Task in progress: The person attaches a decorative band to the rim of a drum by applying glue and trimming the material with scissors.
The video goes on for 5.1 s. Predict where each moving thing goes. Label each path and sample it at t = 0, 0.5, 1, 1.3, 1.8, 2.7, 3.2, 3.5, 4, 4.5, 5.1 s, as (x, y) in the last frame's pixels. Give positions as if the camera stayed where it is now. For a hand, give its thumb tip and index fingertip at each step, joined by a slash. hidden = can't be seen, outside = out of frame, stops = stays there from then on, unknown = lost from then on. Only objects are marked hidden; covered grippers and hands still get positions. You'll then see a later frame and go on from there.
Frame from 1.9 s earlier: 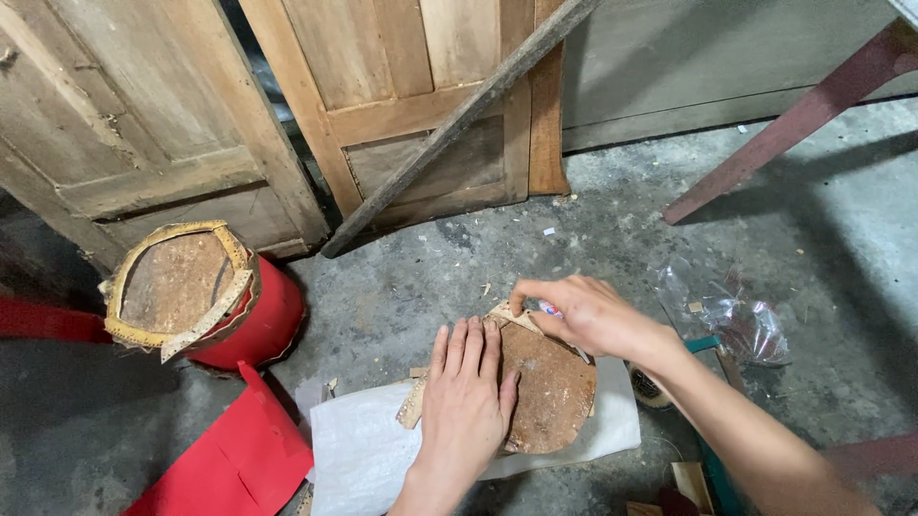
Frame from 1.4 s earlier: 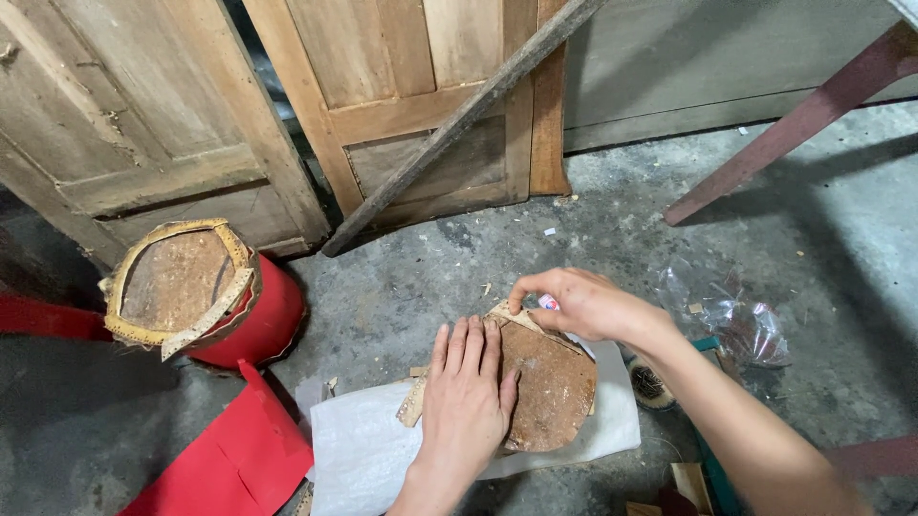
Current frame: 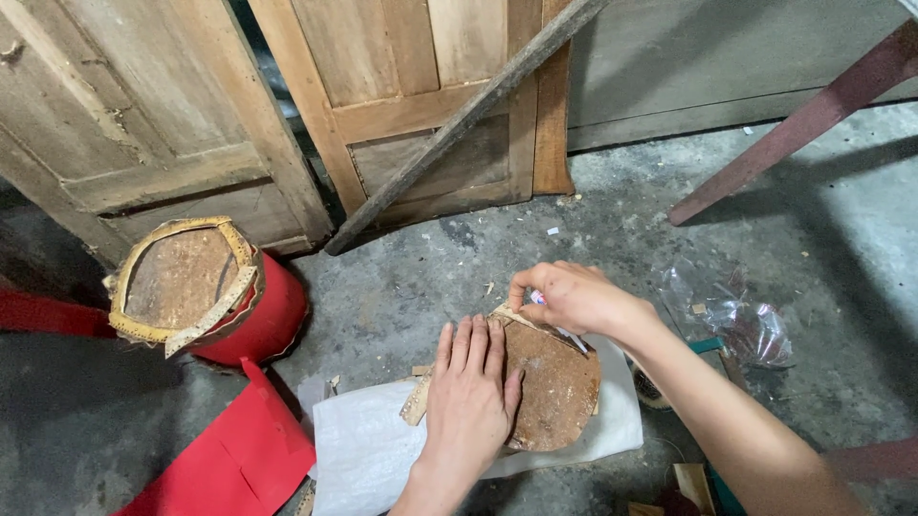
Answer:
small white glue bottle: (545, 304) (544, 304) (544, 303) (542, 302) (542, 302) (536, 299) (552, 286) (562, 310) (573, 314) (585, 319) (596, 390)
left hand: (521, 368)/(498, 323) (521, 367)/(499, 324) (522, 367)/(498, 324) (521, 368)/(498, 324) (521, 369)/(497, 324) (517, 369)/(488, 323) (517, 361)/(487, 320) (516, 359)/(486, 319) (514, 359)/(488, 319) (517, 360)/(488, 320) (477, 339)/(456, 291)
right hand: (521, 315)/(522, 314) (520, 315)/(522, 313) (521, 315)/(523, 314) (520, 315)/(524, 315) (520, 315)/(523, 314) (516, 312)/(518, 313) (527, 303)/(522, 307) (542, 324)/(518, 304) (547, 325)/(538, 336) (555, 331)/(537, 308) (565, 399)/(556, 377)

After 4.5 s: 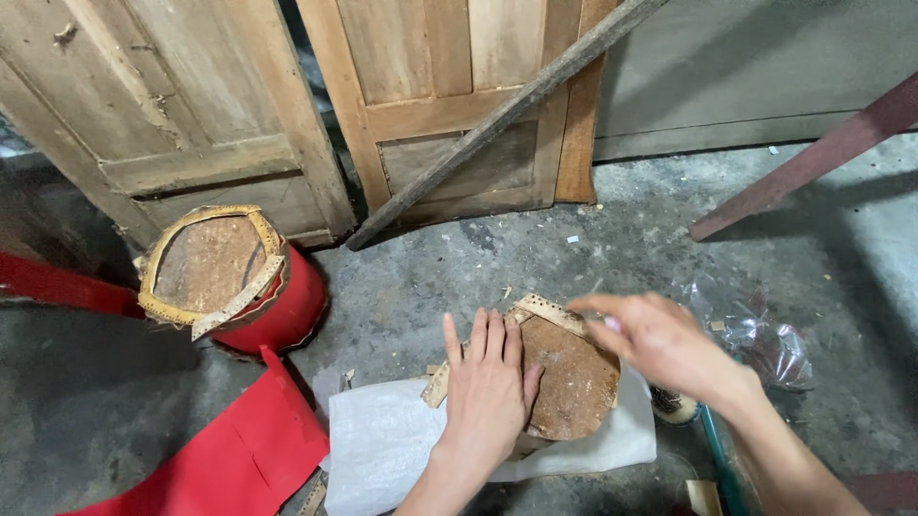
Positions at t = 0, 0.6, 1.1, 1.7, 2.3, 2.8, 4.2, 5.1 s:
small white glue bottle: (614, 325) (619, 397) (620, 404) (619, 405) (619, 404) (618, 406) (696, 424) (618, 500)
left hand: (542, 362)/(514, 321) (505, 339)/(486, 290) (452, 347)/(456, 328) (470, 342)/(475, 337) (472, 345)/(471, 341) (475, 347)/(472, 341) (478, 345)/(473, 342) (464, 345)/(461, 342)
right hand: (584, 336)/(565, 311) (589, 404)/(578, 382) (594, 409)/(576, 377) (594, 410)/(576, 376) (594, 412)/(577, 377) (593, 413)/(577, 378) (679, 376)/(649, 364) (623, 483)/(621, 477)

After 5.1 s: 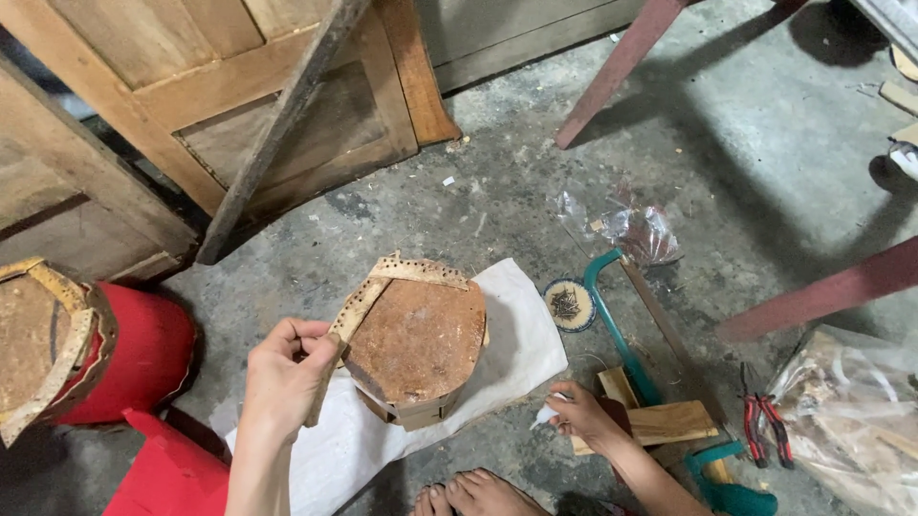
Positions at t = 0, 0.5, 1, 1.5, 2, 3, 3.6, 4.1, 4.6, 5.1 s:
small white glue bottle: (546, 413) (572, 388) (632, 328) hidden hidden hidden (626, 313) (606, 334) (600, 332) (611, 329)
right hand: (546, 397)/(545, 391) (562, 376)/(560, 377) (633, 327)/(636, 325) (646, 310)/(637, 317) (650, 309)/(643, 308) (627, 324)/(636, 306) (646, 313)/(638, 310) (607, 350)/(618, 330) (613, 340)/(615, 341) (616, 338)/(624, 319)

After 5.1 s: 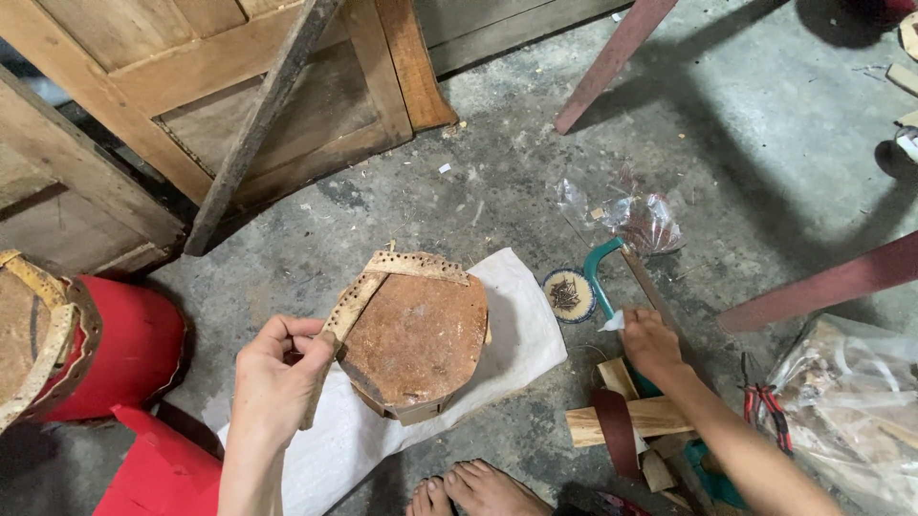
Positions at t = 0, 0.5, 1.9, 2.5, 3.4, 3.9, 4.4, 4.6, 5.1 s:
red thread snips: (618, 506) (618, 506) (618, 506) (617, 509) hidden hidden (481, 450) (399, 420) (396, 391)
left hand: (327, 335)/(325, 335) (327, 336)/(325, 336) (324, 334)/(321, 331) (319, 331)/(314, 333) (330, 336)/(330, 338) (328, 339)/(330, 337) (320, 348)/(324, 338) (324, 348)/(329, 337) (317, 352)/(325, 338)
right hand: (617, 331)/(625, 311) (643, 337)/(639, 305) (442, 489)/(445, 467) outside/(649, 507) (442, 489)/(444, 471) (445, 491)/(443, 475) (478, 478)/(468, 442) (407, 479)/(385, 481) (388, 428)/(352, 442)

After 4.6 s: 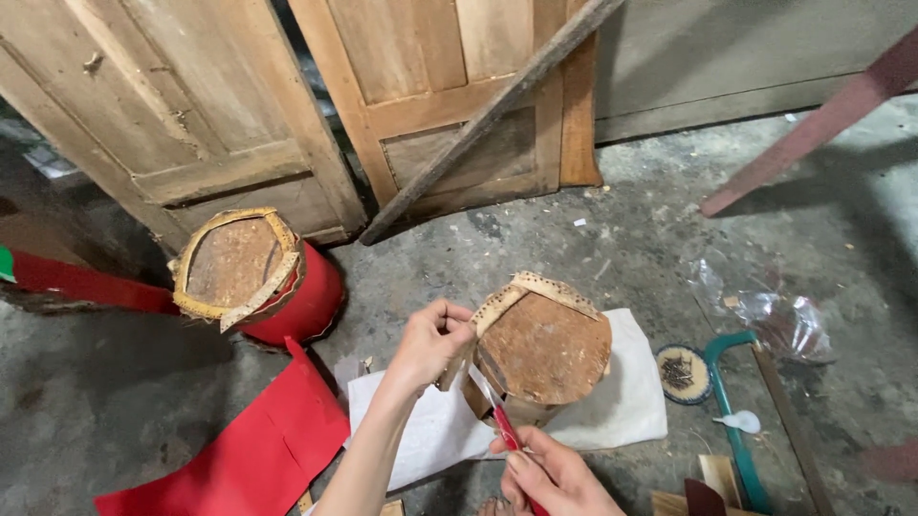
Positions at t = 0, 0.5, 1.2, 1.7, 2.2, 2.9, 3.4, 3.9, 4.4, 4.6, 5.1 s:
red thread snips: (501, 417) (500, 388) (486, 386) (486, 393) (506, 382) (492, 373) (572, 328) (588, 394) (609, 391) (685, 356) (574, 364)
brown cardboard-sided drum: (539, 354) (539, 354) (539, 354) (539, 354) (539, 354) (537, 334) (530, 338) (543, 356) (549, 362) stops
beige dotted decorative band: (521, 284) (519, 282) (519, 282) (521, 281) (520, 281) (510, 275) (511, 268) (524, 287) (533, 293) stops
left hand: (468, 329)/(472, 323) (465, 329)/(472, 322) (467, 332)/(472, 321) (466, 333)/(473, 322) (464, 332)/(475, 318) (471, 329)/(467, 296) (466, 320)/(470, 287) (468, 339)/(476, 326) (493, 344)/(493, 316) stops
right hand: (512, 454)/(492, 451) (507, 407)/(473, 409) (491, 407)/(463, 409) (494, 416)/(460, 420) (518, 394)/(483, 409) (496, 386)/(468, 393) (568, 352)/(565, 331) (569, 404)/(569, 377) (600, 407)/(591, 382) (661, 379)/(648, 356) (565, 389)/(554, 368)

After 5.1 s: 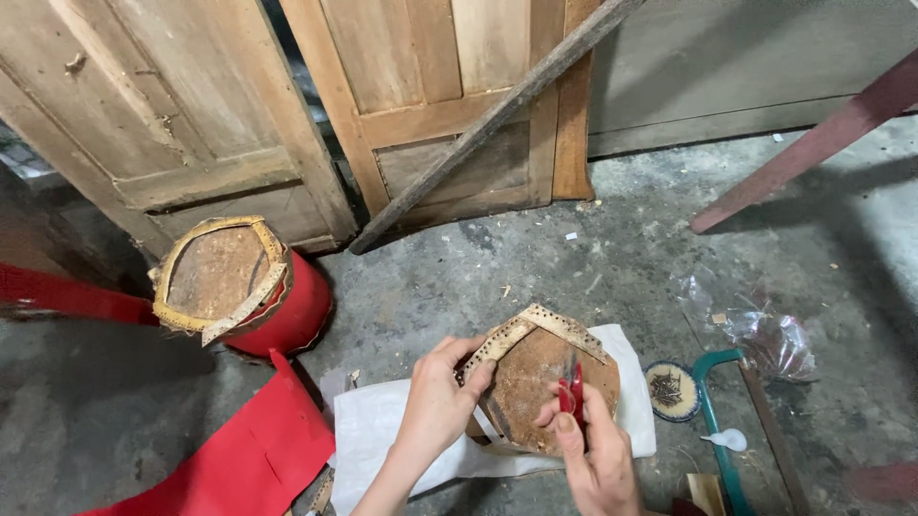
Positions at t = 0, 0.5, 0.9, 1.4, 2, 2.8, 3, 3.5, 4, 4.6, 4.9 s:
red thread snips: (571, 390) (562, 406) (561, 407) (663, 352) (625, 332) (564, 307) stops
left hand: (491, 362)/(487, 339) (499, 365)/(489, 337) (500, 367)/(491, 342) (498, 367)/(489, 343) (499, 367)/(488, 343) (497, 364)/(488, 341) (496, 363)/(488, 339) (471, 365)/(481, 354) (471, 372)/(472, 375) (472, 374)/(472, 373) (477, 413)/(468, 380)
right hand: (562, 416)/(550, 392) (552, 428)/(544, 415) (555, 432)/(545, 420) (629, 357)/(630, 344) (599, 348)/(594, 339) (550, 323)/(553, 304) (543, 320)/(553, 306) (545, 321)/(563, 295) (544, 322)/(559, 297) (542, 322)/(553, 314) (541, 322)/(546, 313)

